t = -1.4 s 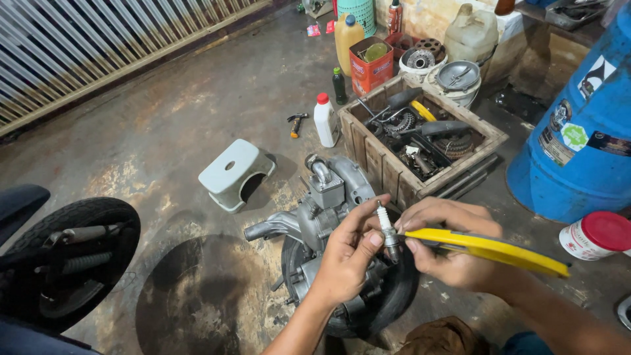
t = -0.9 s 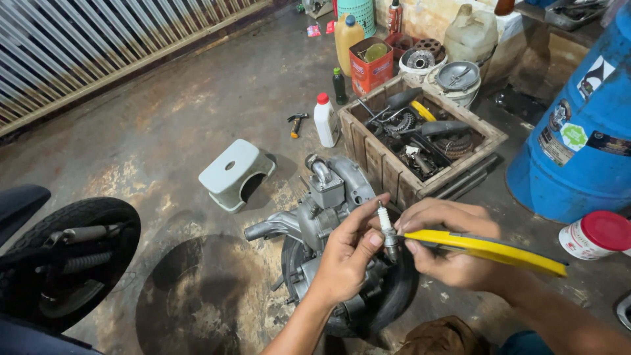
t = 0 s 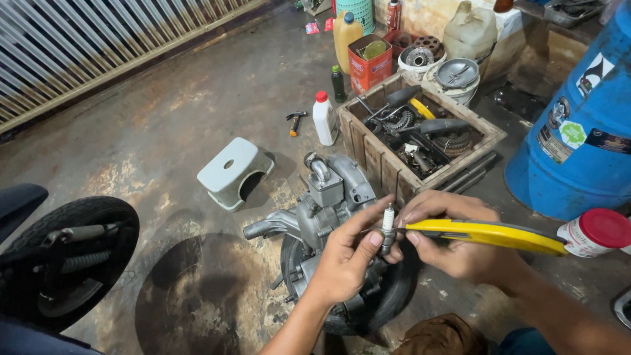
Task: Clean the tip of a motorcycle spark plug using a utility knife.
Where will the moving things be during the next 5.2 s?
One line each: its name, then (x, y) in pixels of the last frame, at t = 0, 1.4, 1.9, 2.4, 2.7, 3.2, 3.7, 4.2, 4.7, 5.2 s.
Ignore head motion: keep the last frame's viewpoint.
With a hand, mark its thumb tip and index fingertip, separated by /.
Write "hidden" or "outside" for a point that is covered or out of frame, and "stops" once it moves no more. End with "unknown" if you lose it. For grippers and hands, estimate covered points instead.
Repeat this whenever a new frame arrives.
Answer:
yellow utility knife: (483, 233) (472, 227) (472, 236) (472, 238) (468, 246) (495, 222) (487, 227) (483, 229) (478, 230) (485, 225)
left hand: (381, 236)/(390, 201) (374, 230)/(377, 228) (373, 227)/(375, 228) (372, 225)/(375, 227) (372, 226)/(374, 227) (378, 234)/(378, 218) (383, 240)/(381, 220) (388, 242)/(387, 226) (388, 242)/(389, 227) (383, 238)/(386, 222)
right hand: (415, 240)/(412, 224) (411, 241)/(408, 224) (408, 246)/(405, 228) (406, 246)/(405, 229) (405, 252)/(402, 236) (425, 226)/(426, 213) (418, 237)/(414, 219) (415, 237)/(414, 222) (414, 237)/(413, 223) (417, 233)/(415, 218)

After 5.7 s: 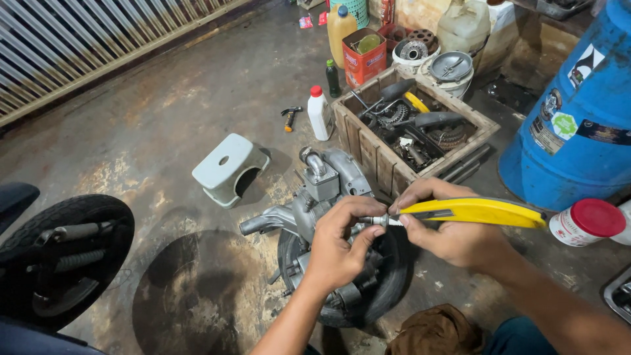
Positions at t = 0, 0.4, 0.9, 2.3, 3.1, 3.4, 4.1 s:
spark plug: (382, 221) (385, 212) (378, 210) (377, 210) (378, 215) (374, 204) (372, 203)
yellow utility knife: (469, 210) (494, 189) (416, 245) (434, 226) (436, 231) (425, 231) (410, 237)
left hand: (385, 226)/(381, 214) (382, 221)/(380, 208) (367, 207)/(372, 209) (383, 218)/(375, 201) (384, 222)/(377, 210) (378, 211)/(375, 201) (370, 207)/(368, 201)
right hand: (399, 223)/(403, 208) (415, 205)/(415, 195) (384, 213)/(383, 204) (387, 215)/(378, 211) (386, 226)/(384, 227) (383, 218)/(382, 213) (375, 214)/(379, 205)

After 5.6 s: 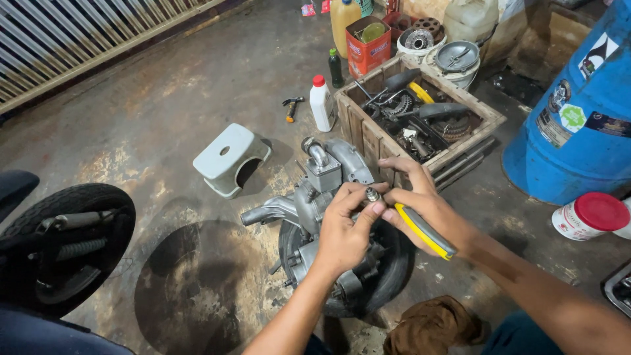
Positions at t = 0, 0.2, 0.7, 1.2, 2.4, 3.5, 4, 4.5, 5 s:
spark plug: (375, 197) (376, 199) (373, 197) (376, 200) (387, 219) (388, 221) (387, 221) (388, 216) (385, 212)
yellow utility knife: (424, 230) (426, 231) (438, 211) (482, 198) (494, 218) (491, 228) (489, 221) (484, 197) (457, 227)
left hand: (383, 203)/(387, 191) (382, 205)/(387, 188) (372, 199)/(382, 179) (372, 206)/(383, 187) (393, 234)/(390, 218) (403, 232)/(381, 225) (403, 231)/(380, 224) (401, 224)/(374, 200) (399, 220)/(370, 192)
right hand: (382, 212)/(385, 209) (383, 211)/(388, 210) (397, 195)/(398, 201) (429, 185)/(434, 170) (420, 225)/(429, 204) (411, 226)/(425, 208) (410, 222)/(426, 205) (434, 178)/(434, 155) (403, 212)/(401, 185)

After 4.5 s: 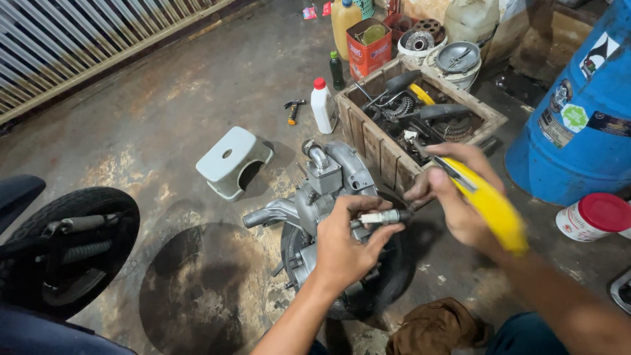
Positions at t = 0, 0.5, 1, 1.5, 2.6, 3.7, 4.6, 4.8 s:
spark plug: (385, 217) (383, 213) (384, 208) (381, 207) (369, 208) (382, 208) stops
yellow utility knife: (481, 196) (454, 226) (454, 223) (440, 233) (472, 229) (463, 196) (483, 181) (472, 186)
left hand: (399, 225)/(372, 201) (397, 221)/(367, 193) (384, 215)/(382, 205) (365, 197)/(373, 199) (375, 214)/(382, 191) (383, 221)/(378, 199) (376, 217)/(379, 195) (372, 215)/(379, 189)
right hand: (431, 179)/(430, 156) (400, 213)/(398, 186) (406, 200)/(404, 176) (392, 206)/(394, 185) (422, 203)/(406, 179) (407, 209)/(412, 191) (421, 194)/(424, 180) (414, 203)/(418, 186)

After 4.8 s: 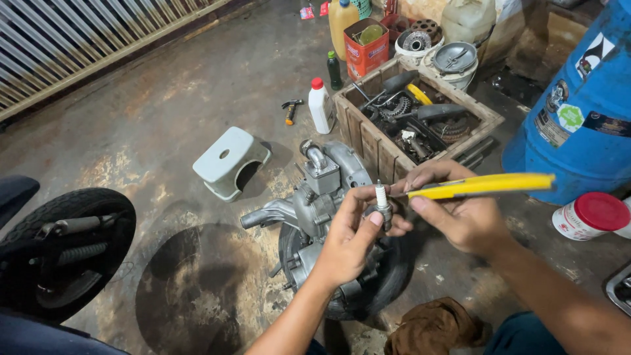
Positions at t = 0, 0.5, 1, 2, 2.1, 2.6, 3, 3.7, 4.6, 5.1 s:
yellow utility knife: (476, 185) (472, 195) (479, 193) (469, 177) (465, 174) (468, 167) (466, 166) (469, 166) (500, 198) (471, 224)
left hand: (374, 213)/(382, 188) (375, 216)/(380, 189) (377, 215)/(381, 190) (379, 217)/(383, 191) (379, 217)/(383, 190) (383, 221)/(388, 194) (383, 223)/(390, 196) (383, 222)/(389, 193) (375, 214)/(386, 192) (373, 210)/(379, 198)
right hand: (417, 202)/(421, 184) (411, 212)/(417, 193) (416, 214)/(420, 194) (413, 205)/(421, 197) (414, 203)/(421, 195) (417, 199)/(423, 195) (414, 200)/(420, 199) (411, 199)/(416, 201) (427, 207)/(429, 195) (409, 224)/(412, 200)

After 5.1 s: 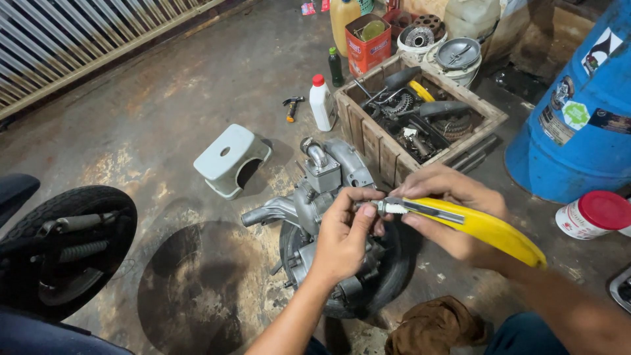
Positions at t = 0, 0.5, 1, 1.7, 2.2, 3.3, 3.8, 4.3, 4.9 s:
spark plug: (383, 207) (380, 209) (383, 210) (385, 214) (387, 215) (382, 220) (384, 223) (382, 228) (382, 234)
yellow utility knife: (471, 223) (477, 221) (476, 215) (479, 219) (478, 226) (467, 235) (468, 232) (470, 231) (470, 226)
left hand: (372, 209)/(379, 197) (372, 208)/(379, 198) (374, 209)/(381, 200) (373, 209)/(383, 200) (376, 207)/(384, 202) (368, 199)/(368, 225) (367, 198)/(368, 229) (372, 198)/(369, 234) (375, 198)/(378, 231)
right hand: (409, 223)/(411, 199) (409, 222)/(404, 203) (407, 218)/(406, 203) (403, 217)/(405, 208) (402, 220)/(403, 212) (395, 220)/(395, 217) (396, 227)/(396, 222) stops

